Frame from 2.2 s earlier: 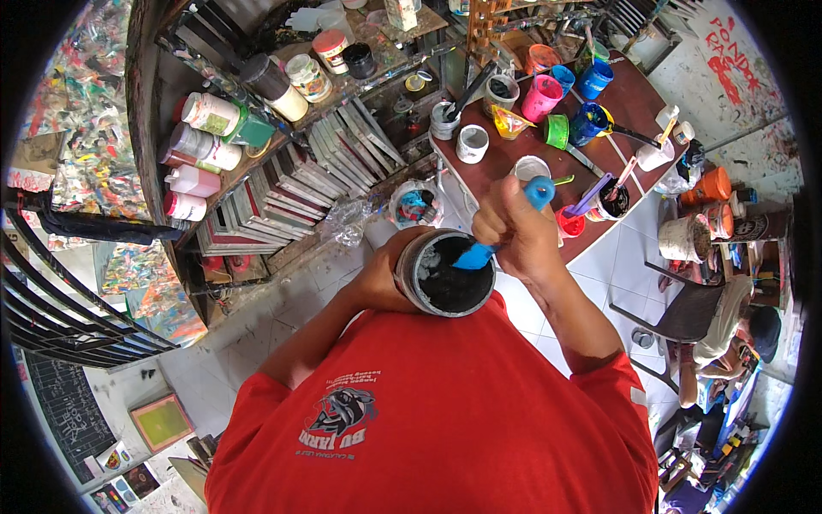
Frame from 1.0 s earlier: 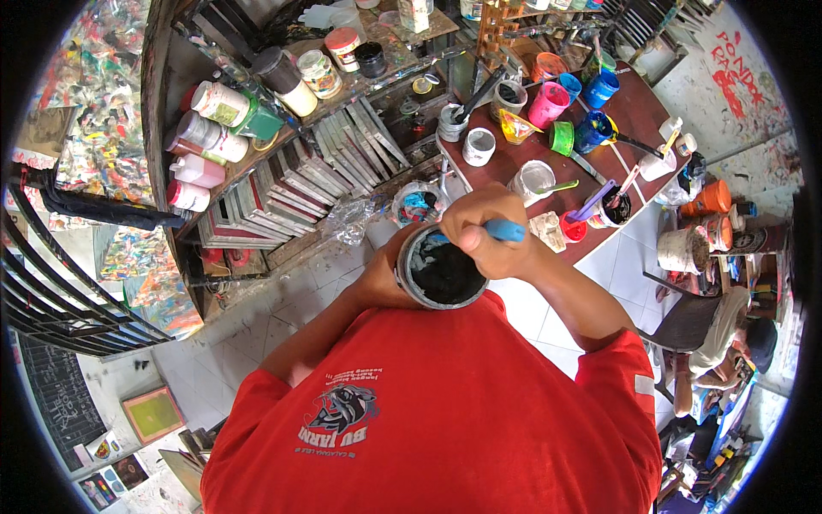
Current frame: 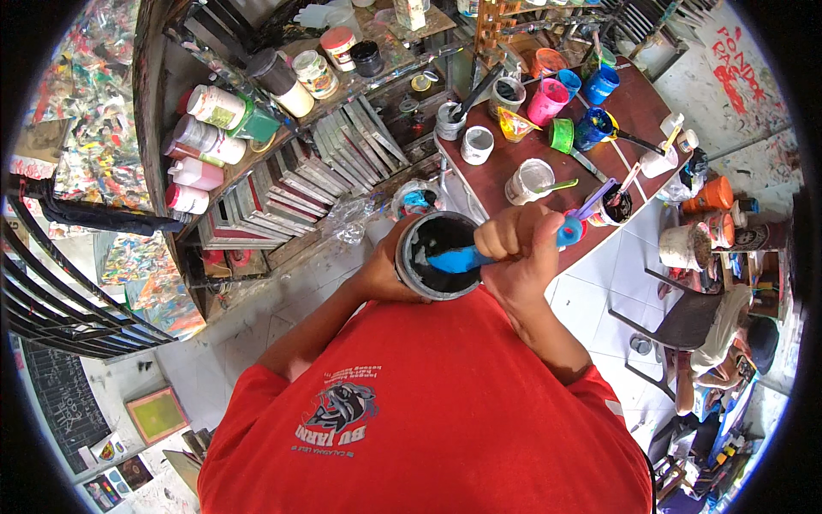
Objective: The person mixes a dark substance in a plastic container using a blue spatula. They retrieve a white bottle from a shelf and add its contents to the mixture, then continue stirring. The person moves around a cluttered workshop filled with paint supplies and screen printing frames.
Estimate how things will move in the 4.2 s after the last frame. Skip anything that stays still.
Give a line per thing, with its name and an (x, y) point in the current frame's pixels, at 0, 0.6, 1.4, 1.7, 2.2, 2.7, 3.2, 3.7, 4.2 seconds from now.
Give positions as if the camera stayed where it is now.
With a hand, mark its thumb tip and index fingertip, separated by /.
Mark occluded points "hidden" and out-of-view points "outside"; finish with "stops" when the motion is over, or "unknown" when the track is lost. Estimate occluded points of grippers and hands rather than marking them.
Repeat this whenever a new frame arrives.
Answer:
plastic container of dark ink: (439, 256) (439, 253) (444, 259) (441, 254) (443, 261) (428, 254) (411, 260) (407, 251) (353, 210)
blue spatula: (495, 252) (479, 226) (505, 253) (489, 236) (495, 227) (503, 239) (462, 231) (482, 220) (378, 180)
left hand: (433, 303)/(424, 215) (435, 301)/(434, 220) (437, 303)/(430, 219) (438, 298)/(429, 214) (434, 303)/(431, 223) (431, 302)/(433, 229) (416, 300)/(410, 231) (396, 293)/(399, 224) (337, 254)/(353, 191)
right hand: (562, 209)/(522, 248) (452, 226)/(466, 228) (559, 221)/(533, 260) (529, 233)/(503, 250) (490, 197)/(499, 232) (530, 202)/(509, 241) (424, 223)/(431, 221) (476, 168)/(477, 213) (421, 134)/(400, 174)

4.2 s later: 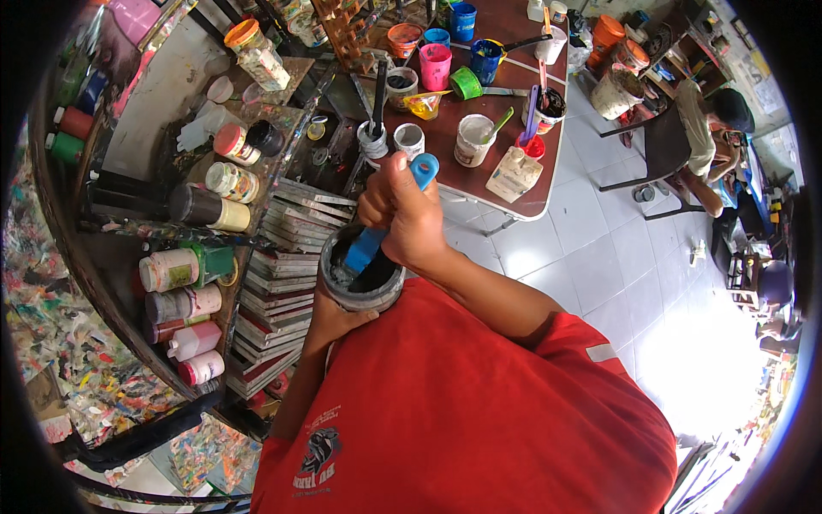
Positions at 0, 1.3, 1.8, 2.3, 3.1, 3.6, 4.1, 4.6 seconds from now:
plastic container of dark ink: (361, 269) (329, 287) (337, 291) (344, 294) (347, 302) (338, 291) (315, 287) (308, 284)
blue spatula: (384, 220) (329, 271) (302, 265) (366, 271) (361, 277) (363, 232) (300, 220) (283, 216)
left hand: (378, 314)/(347, 253) (329, 333)/(319, 263) (336, 334)/(324, 265) (340, 341)/(325, 266) (347, 347)/(326, 272) (344, 334)/(323, 273) (329, 323)/(309, 284) (323, 317)/(296, 278)
right hand: (394, 154)/(396, 202) (354, 202)/(352, 252) (264, 254)/(305, 270) (375, 205)/(382, 255) (344, 222)/(364, 264) (399, 223)/(400, 170) (520, 182)/(539, 149) (543, 174)/(559, 155)

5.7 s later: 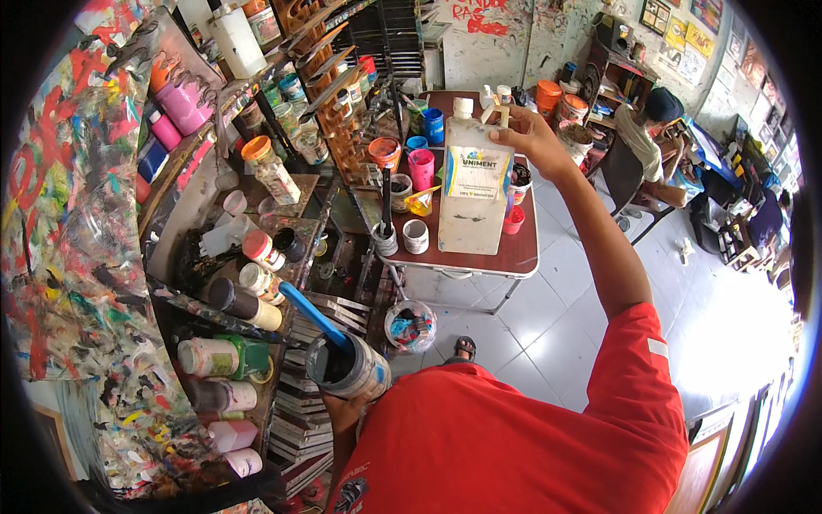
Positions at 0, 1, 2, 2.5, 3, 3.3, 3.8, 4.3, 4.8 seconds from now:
off-white Uniment bottle: (474, 182) (468, 190) (462, 192) (461, 195) (460, 196) (454, 196) (456, 201) (457, 205) (445, 201)
right hand: (492, 136)/(486, 120) (483, 141)/(478, 129) (475, 144)/(470, 131) (473, 148)/(469, 136) (472, 149)/(468, 137) (466, 151)/(463, 136) (450, 175)/(468, 137) (451, 176)/(470, 140) (449, 176)/(458, 139)

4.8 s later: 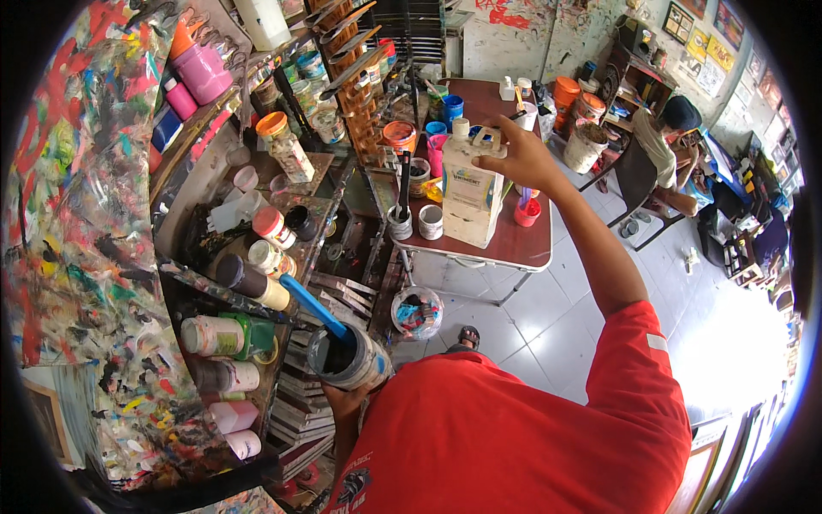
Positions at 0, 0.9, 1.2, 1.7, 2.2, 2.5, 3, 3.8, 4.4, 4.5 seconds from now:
plastic container of dark ink: (349, 357) (349, 340) (355, 328) (358, 325) (363, 360) (361, 392) (333, 414) (340, 421) (342, 408) (340, 399)
blue spatula: (313, 306) (314, 296) (314, 286) (313, 288) (308, 344) (307, 380) (280, 406) (288, 418) (286, 399) (284, 386)
off-white Uniment bottle: (473, 188) (435, 164) (434, 153) (421, 154) (335, 172) (272, 190) (221, 215) (231, 240) (237, 232) (237, 232)
left hand: (370, 380)/(332, 353) (377, 362)/(330, 339) (384, 347)/(337, 331) (394, 335)/(344, 330) (396, 351)/(362, 356) (395, 386)/(356, 398) (364, 407)/(330, 419) (359, 407)/(330, 422) (371, 403)/(338, 413) (370, 396)/(335, 405)
right hand: (478, 162)/(488, 126) (455, 162)/(444, 128) (450, 152)/(439, 121) (430, 147)/(422, 121) (337, 163)/(332, 140) (268, 180)/(265, 158) (216, 221)/(212, 198) (233, 244)/(228, 223) (269, 247)/(265, 224) (311, 266)/(304, 248)

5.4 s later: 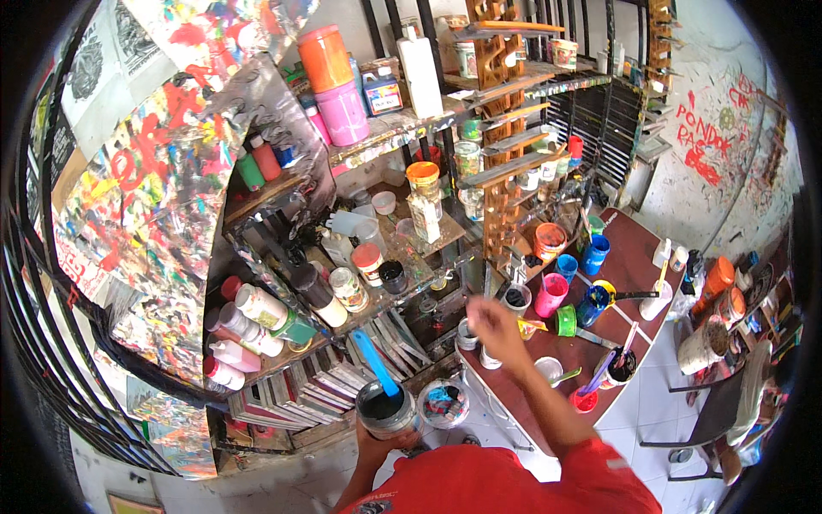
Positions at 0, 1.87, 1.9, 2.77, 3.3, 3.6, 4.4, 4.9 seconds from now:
plastic container of dark ink: (387, 410) (337, 446) (336, 446) (334, 447) (335, 451) (336, 453) (338, 456) (344, 434)
blue spatula: (374, 362) (303, 408) (302, 408) (301, 409) (301, 414) (304, 415) (306, 420) (330, 390)
white jug with red and black label: (420, 75) (406, 77) (406, 77) (411, 79) (409, 80) (413, 81) (410, 80) (390, 131)
left hand: (407, 438)/(380, 406) (354, 449)/(338, 442) (354, 449)/(337, 442) (357, 449)/(328, 436) (363, 459)/(325, 443) (368, 461)/(323, 445) (365, 467)/(325, 452) (370, 455)/(320, 428)
right hand: (464, 321)/(468, 306) (404, 103)/(441, 86) (405, 103)/(441, 86) (409, 99)/(431, 85) (407, 103)/(428, 89) (409, 104)/(436, 90) (410, 104)/(428, 90) (408, 219)/(413, 183)

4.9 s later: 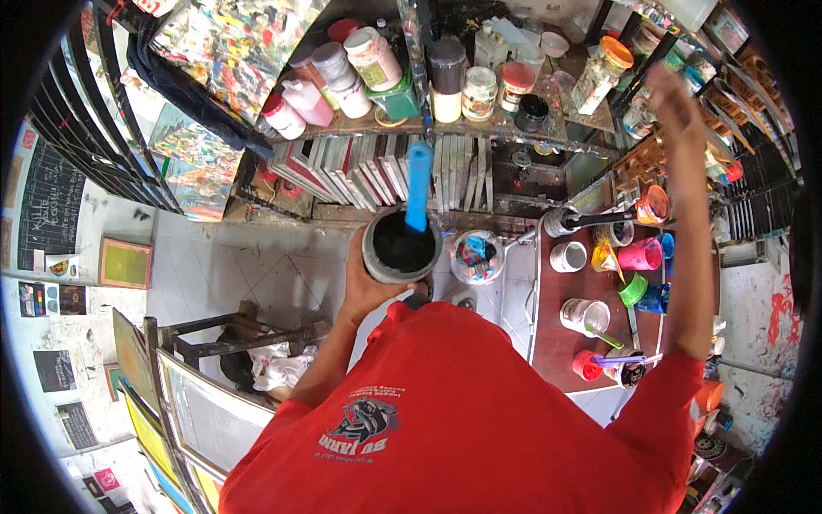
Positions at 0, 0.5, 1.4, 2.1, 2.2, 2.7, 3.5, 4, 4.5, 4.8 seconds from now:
plastic container of dark ink: (401, 245) (440, 243) (434, 243) (447, 229) (451, 230) (457, 227) (461, 228) (464, 229) stops
blue spatula: (419, 186) (506, 223) (486, 278) (479, 287) (482, 288) (484, 283) stops
left hand: (416, 286)/(376, 223) (430, 271)/(417, 206) (416, 265)/(421, 209) (425, 247)/(442, 195) (428, 247)/(447, 195) (433, 241)/(457, 195) (436, 242)/(463, 200) (438, 242)/(468, 201) (438, 237)/(473, 200) (441, 236)/(476, 199)
right hand: (651, 90)/(662, 64) (517, 242)/(520, 204) (492, 295)/(492, 276) (480, 310)/(486, 289) (481, 311)/(488, 290) (483, 304)/(490, 283) (482, 297)/(486, 282) stops

